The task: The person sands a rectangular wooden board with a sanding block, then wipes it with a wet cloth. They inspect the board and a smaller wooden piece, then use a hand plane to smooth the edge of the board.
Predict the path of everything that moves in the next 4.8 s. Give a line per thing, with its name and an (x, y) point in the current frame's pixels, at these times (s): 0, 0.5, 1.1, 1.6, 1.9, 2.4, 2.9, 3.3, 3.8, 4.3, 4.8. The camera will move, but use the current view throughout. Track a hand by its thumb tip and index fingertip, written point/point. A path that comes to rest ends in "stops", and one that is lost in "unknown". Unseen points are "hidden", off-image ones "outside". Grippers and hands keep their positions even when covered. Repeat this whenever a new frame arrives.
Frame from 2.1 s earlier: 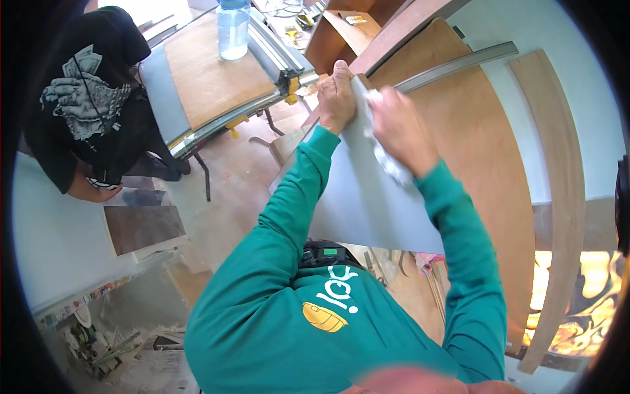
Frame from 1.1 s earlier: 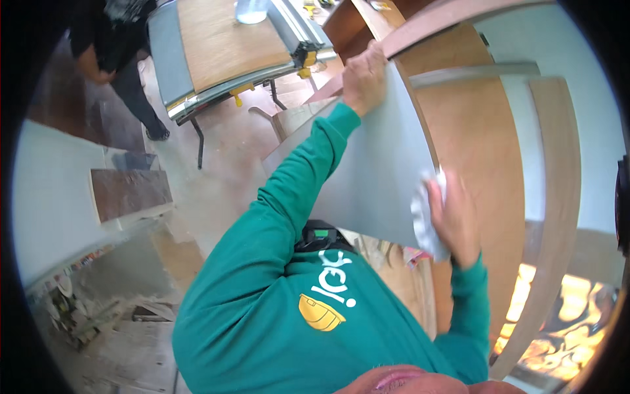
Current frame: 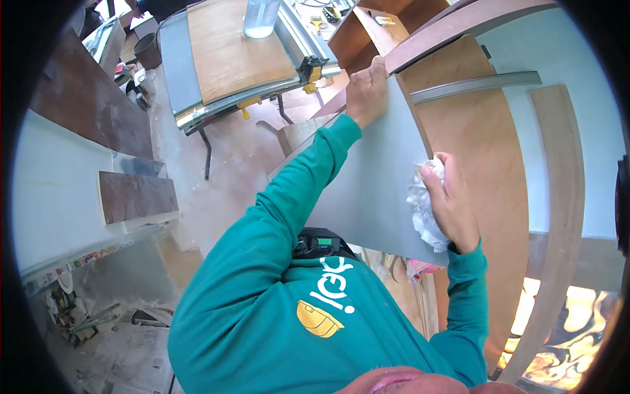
white cloth: (425, 205) (416, 171) (423, 182) (419, 167) (419, 172) (411, 148) (424, 189) (412, 155) (425, 193) (425, 206) (425, 200)
left hand: (379, 59)/(385, 79) (379, 57)/(384, 77) (384, 60)/(390, 80) (386, 60)/(391, 82) (387, 59)/(394, 83) (382, 58)/(390, 81) (384, 60)/(392, 83) (385, 58)/(391, 81) (387, 62)/(394, 85) (392, 63)/(392, 90) (394, 66)/(393, 90)
right hand: (426, 170)/(435, 160) (418, 152)/(427, 146) (423, 153)/(431, 156) (419, 140)/(426, 143) (419, 144)/(426, 144) (415, 129)/(422, 126) (426, 166)/(431, 163) (418, 133)/(422, 130) (427, 165)/(430, 158) (433, 171)/(443, 167) (428, 162)/(438, 162)

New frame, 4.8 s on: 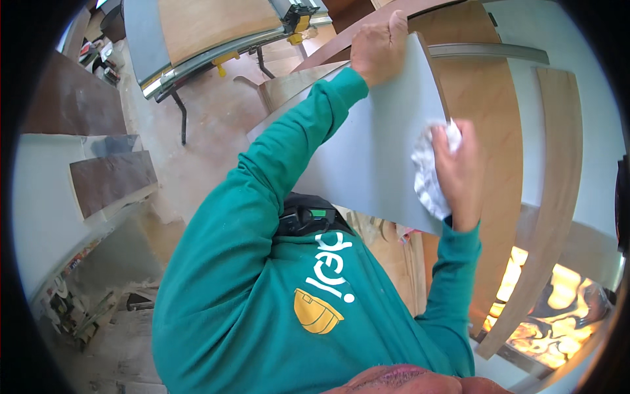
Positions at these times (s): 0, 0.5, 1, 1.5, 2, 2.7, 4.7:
white cloth: (430, 169) (425, 155) (428, 155) (429, 177) (423, 143) (425, 154) (412, 89)
left hand: (402, 18)/(396, 44) (398, 13)/(396, 38) (402, 18)/(395, 44) (397, 15)/(398, 38) (398, 13)/(397, 39) (401, 18)/(402, 41) (385, 27)/(387, 43)
right hand: (436, 128)/(446, 129) (437, 118)/(445, 121) (437, 114)/(445, 116) (439, 134)/(446, 137) (434, 107)/(443, 112) (437, 120)/(446, 119) (415, 40)/(428, 51)

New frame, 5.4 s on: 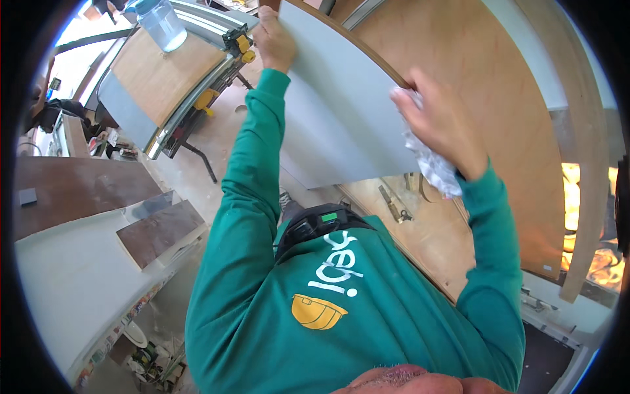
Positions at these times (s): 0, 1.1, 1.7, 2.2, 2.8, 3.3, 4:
rectangular wooden board, grey on one side and brown on the other: (337, 110) (323, 111) (333, 110) (334, 111) (349, 116) (340, 111) (244, 169)
white cloth: (427, 153) (499, 185) (448, 169) (430, 141) (358, 60) (428, 137) (395, 199)
left hand: (258, 6)/(283, 21) (237, 10)/(258, 14) (244, 13)/(268, 26) (250, 11)/(272, 19) (257, 10)/(281, 22) (262, 15)/(283, 29) (127, 100)/(169, 87)
right hand: (403, 97)/(415, 95) (523, 159)/(507, 138) (443, 146)/(453, 145) (425, 122)/(437, 121) (341, 34)/(359, 36) (416, 108)/(423, 110) (378, 188)/(370, 180)

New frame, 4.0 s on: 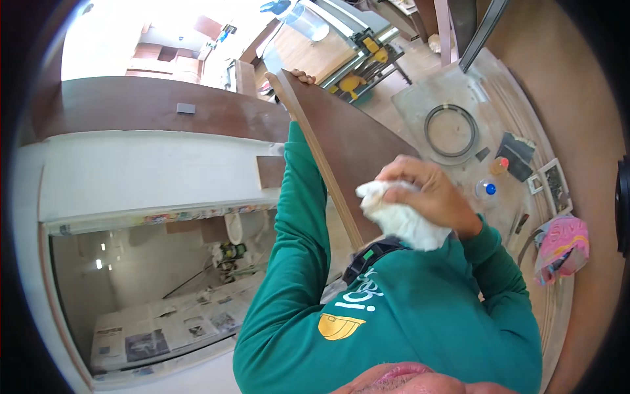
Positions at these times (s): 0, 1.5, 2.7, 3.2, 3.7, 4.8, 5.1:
rectangular wooden board, grey on one side and brown on the other: (345, 148) (344, 175) (347, 172) (343, 179) (345, 179) (344, 176) (348, 168)
white cloth: (402, 217) (329, 126) (349, 134) (318, 132) (334, 139) (319, 133) (354, 135)
left hand: (263, 79)/(294, 75) (265, 91)/(285, 83) (282, 96)/(291, 96) (278, 104)/(286, 104) (277, 107)/(286, 107) (283, 107)/(286, 101) (288, 95)/(293, 92)
right hand: (387, 197)/(383, 187) (327, 100)/(331, 106) (332, 111)/(331, 115) (307, 109)/(306, 113) (313, 117)/(319, 118) (306, 108)/(299, 107) (335, 110)/(331, 107)

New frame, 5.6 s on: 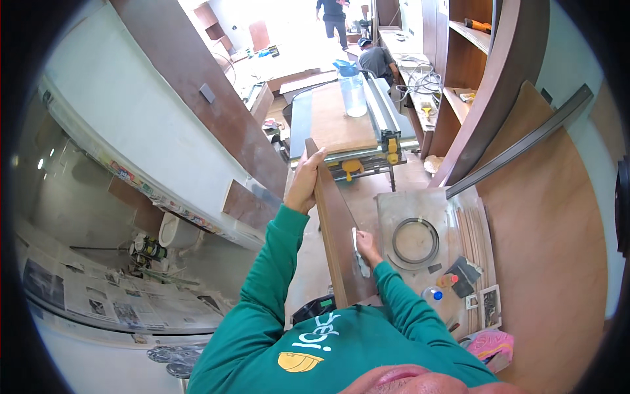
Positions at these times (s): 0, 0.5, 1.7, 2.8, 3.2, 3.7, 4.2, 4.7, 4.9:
rectangular wooden board, grey on one side and brown on the other: (341, 236) (344, 225) (312, 263) (322, 247) (333, 209) (333, 222) (352, 243) stops
white cloth: (359, 254) (358, 245) (311, 320) (339, 309) (363, 288) (375, 296) (380, 299) (404, 277) (411, 293)
left hand: (322, 150)/(331, 150) (329, 143)/(314, 135) (284, 305)/(303, 303) (324, 301)/(344, 283) (367, 282)/(379, 276) (385, 290)/(395, 283) (376, 205)/(385, 200) (387, 207)/(397, 199) (391, 204)/(400, 196)
right hand: (355, 232)/(352, 235) (361, 252)/(358, 236) (320, 313)/(318, 304) (344, 302)/(352, 293) (374, 293)/(385, 289) (386, 289)/(401, 291) (395, 289)/(405, 288) (397, 272)/(409, 258) (412, 281)/(428, 267)

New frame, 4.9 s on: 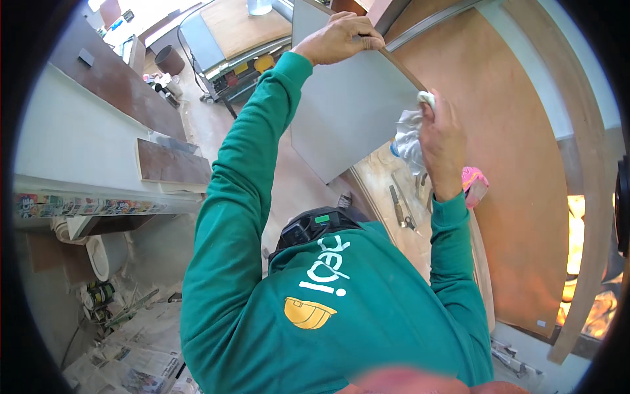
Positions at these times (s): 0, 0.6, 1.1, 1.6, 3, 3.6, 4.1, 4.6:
rectangular wooden board, grey on one side and brown on the other: (345, 98) (352, 99) (360, 99) (323, 93) (304, 108) (315, 107) (278, 136) (331, 155)
white cloth: (411, 133) (415, 120) (378, 163) (417, 248) (424, 150) stops
small wooden hand plane: (423, 182) (423, 182) (423, 182) (423, 182) (414, 181) (421, 186) (404, 200) (434, 246)
left hand: (384, 46)/(380, 44) (386, 36)/(384, 38) (373, 28)/(366, 30) (307, 6)/(305, 17) outside/(276, 21) (289, 12)/(287, 21) (218, 40)/(240, 30) (262, 86)/(267, 89)
right hand: (427, 108)/(436, 92) (431, 96)/(439, 87) (390, 134)/(395, 136) (432, 227)/(435, 230) (409, 195)/(404, 188) (415, 190)/(418, 188) (383, 206)/(392, 184) (401, 247)/(425, 232)

